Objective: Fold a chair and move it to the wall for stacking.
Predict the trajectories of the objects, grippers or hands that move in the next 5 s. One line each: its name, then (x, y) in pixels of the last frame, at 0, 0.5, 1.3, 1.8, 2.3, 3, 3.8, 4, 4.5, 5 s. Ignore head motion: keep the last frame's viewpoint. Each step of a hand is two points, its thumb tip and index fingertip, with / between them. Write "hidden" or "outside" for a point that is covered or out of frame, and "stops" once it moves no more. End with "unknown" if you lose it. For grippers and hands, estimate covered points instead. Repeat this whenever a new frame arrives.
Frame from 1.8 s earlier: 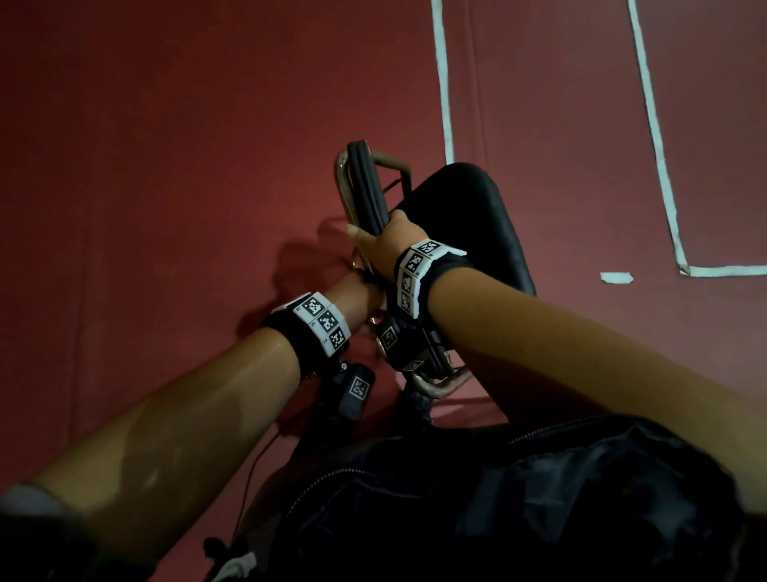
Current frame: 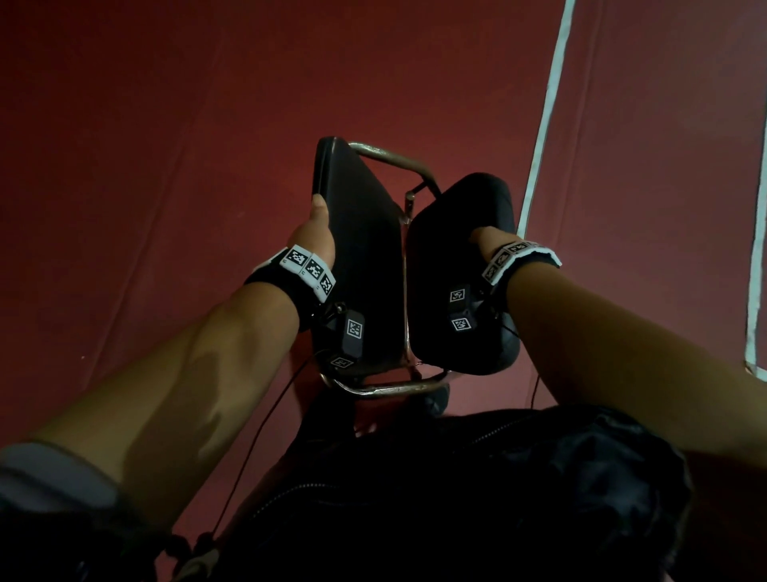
black folding chair with chrome frame: (401, 270) (369, 254) (397, 195) (397, 168) (340, 146) (98, 160) outside outside outside outside
left hand: (316, 194)/(321, 230) (344, 211)/(312, 213) (393, 152)/(378, 121) (400, 127)/(406, 89) (320, 130)/(285, 114) (77, 170)/(46, 173) outside outside outside outside
right hand: (474, 240)/(483, 252) (416, 234)/(413, 251) (453, 149)/(454, 157) (408, 131)/(428, 100) (337, 115)/(349, 80) (61, 129)/(64, 92) outside outside outside outside

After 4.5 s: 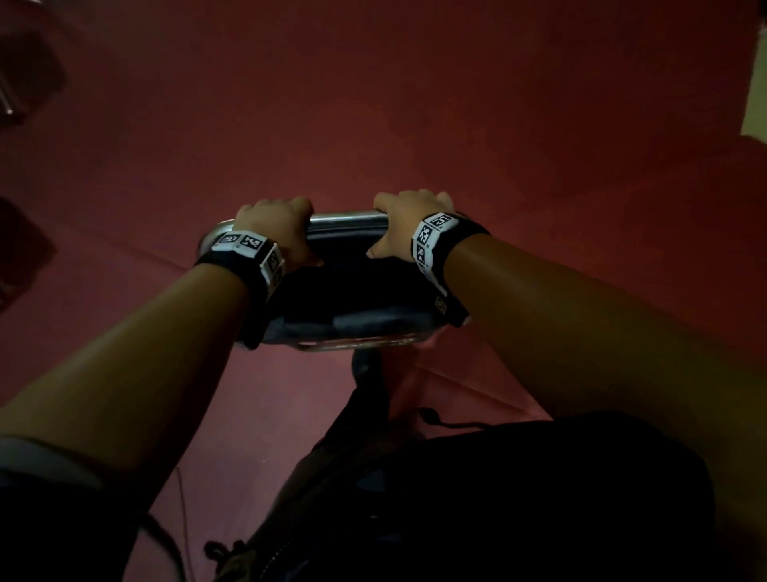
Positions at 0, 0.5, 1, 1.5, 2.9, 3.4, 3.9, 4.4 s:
black folding chair with chrome frame: (348, 278) (355, 210) (377, 131) outside outside outside outside outside
left hand: (324, 261)/(304, 223) (329, 186)/(316, 150) (351, 110)/(337, 96) outside outside outside outside outside
right hand: (367, 254)/(380, 218) (369, 176)/(392, 148) (389, 99)/(398, 90) outside outside outside outside outside

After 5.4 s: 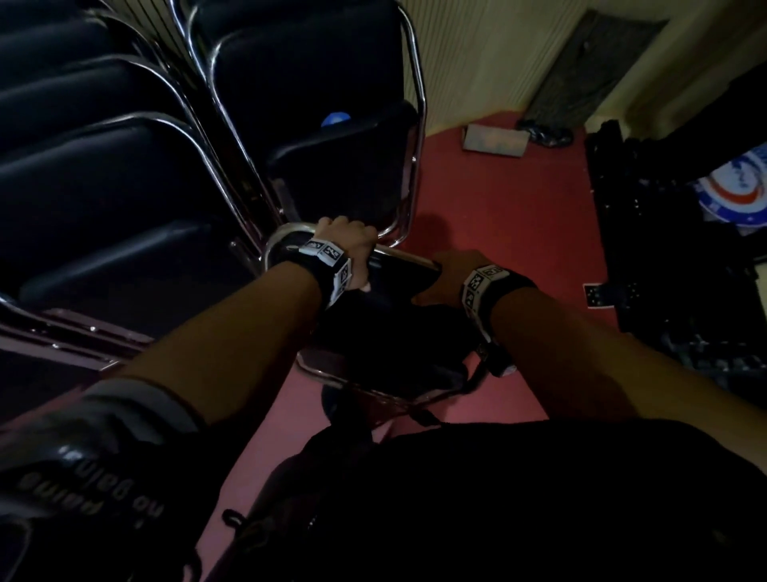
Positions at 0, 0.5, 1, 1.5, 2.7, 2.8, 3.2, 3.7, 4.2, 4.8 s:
black folding chair with chrome frame: (383, 322) (378, 243) (372, 127) (369, 121) (357, 140) (354, 142) (313, 191) hidden hidden hidden
left hand: (369, 290)/(366, 247) (356, 212)/(341, 183) (343, 120)/(311, 97) (338, 108)/(309, 83) (296, 120)/(279, 103) (280, 123)/(270, 117) (145, 213)/(134, 210) outside outside unknown
right hand: (417, 300)/(432, 277) (397, 208)/(404, 189) (378, 96)/(370, 78) (374, 86)/(367, 58) (337, 90)/(320, 69) (307, 98)/(292, 80) (157, 161)/(173, 164) outside outside unknown

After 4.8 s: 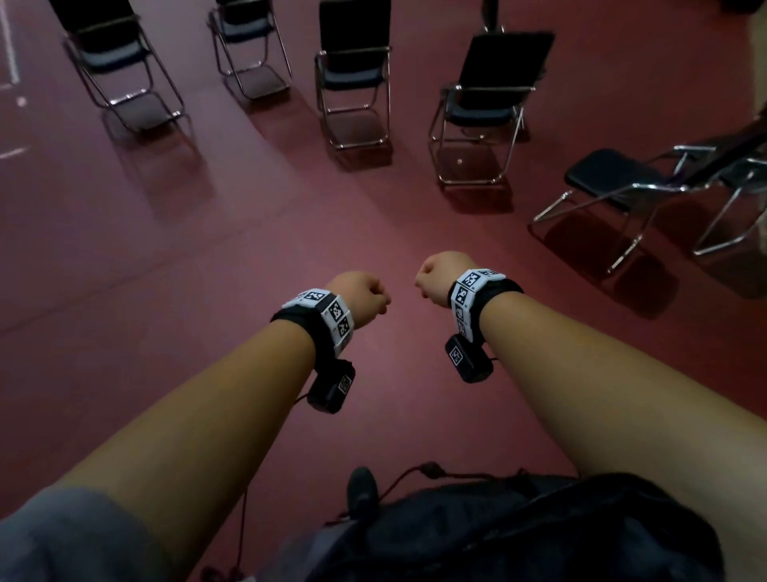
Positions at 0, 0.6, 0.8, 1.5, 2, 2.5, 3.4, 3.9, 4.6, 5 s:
left hand: (380, 299)/(387, 305) (317, 151)/(321, 157) (291, 119)/(293, 125) (176, 52)/(179, 58) (115, 23)/(118, 27) (45, 10)/(50, 13) outside outside outside outside
right hand: (421, 276)/(422, 288) (347, 131)/(346, 142) (314, 96)/(313, 106) (194, 42)/(201, 52) (134, 19)/(138, 29) (64, 6)/(69, 13) outside outside outside outside

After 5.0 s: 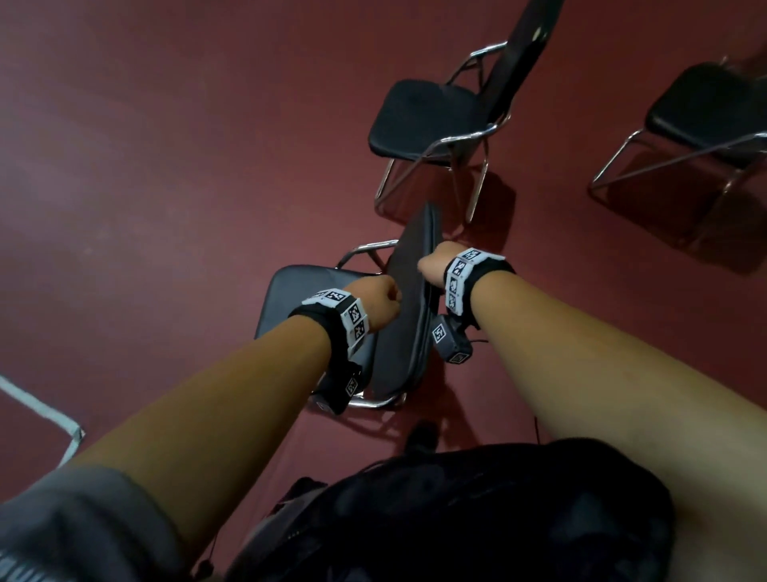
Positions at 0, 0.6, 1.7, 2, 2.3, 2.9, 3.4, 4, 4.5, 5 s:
black folding chair with chrome frame: (366, 312) (366, 312) (340, 306) (341, 301) (342, 300) (326, 298) (296, 298) (296, 296) (340, 309) (412, 330)
left hand: (395, 308)/(395, 307) (424, 291)/(404, 277) (318, 268)/(295, 253) (310, 264)/(292, 252) (310, 261)/(294, 250) (293, 265)/(275, 254) (293, 276)/(277, 259) (294, 282)/(280, 261) (383, 302)/(365, 267) (410, 309)/(407, 298)
right hand: (428, 256)/(436, 263) (437, 264)/(435, 263) (384, 293)/(391, 300) (380, 297)/(388, 305) (385, 293)/(395, 312) (351, 275)/(368, 295) (274, 226)/(287, 275) (267, 223)/(287, 252) (366, 235)/(361, 261) (464, 283)/(488, 295)

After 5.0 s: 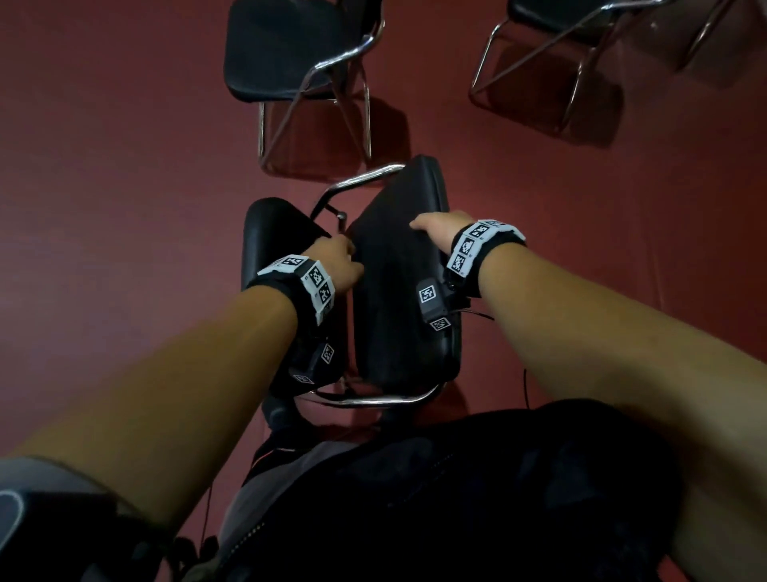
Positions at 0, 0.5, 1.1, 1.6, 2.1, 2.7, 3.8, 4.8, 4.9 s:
black folding chair with chrome frame: (360, 288) (358, 286) (395, 279) (413, 261) (411, 214) (409, 163) (763, 220) outside outside
left hand: (362, 269)/(353, 257) (296, 289)/(243, 272) (360, 294)/(356, 283) (367, 233)/(359, 223) (361, 140)/(360, 106) (398, 131)/(409, 98) outside outside outside
right hand: (413, 221)/(436, 227) (420, 222)/(450, 225) (410, 202)/(444, 204) (436, 167)/(460, 174) (410, 111)/(429, 137) (416, 83)/(446, 133) outside outside outside

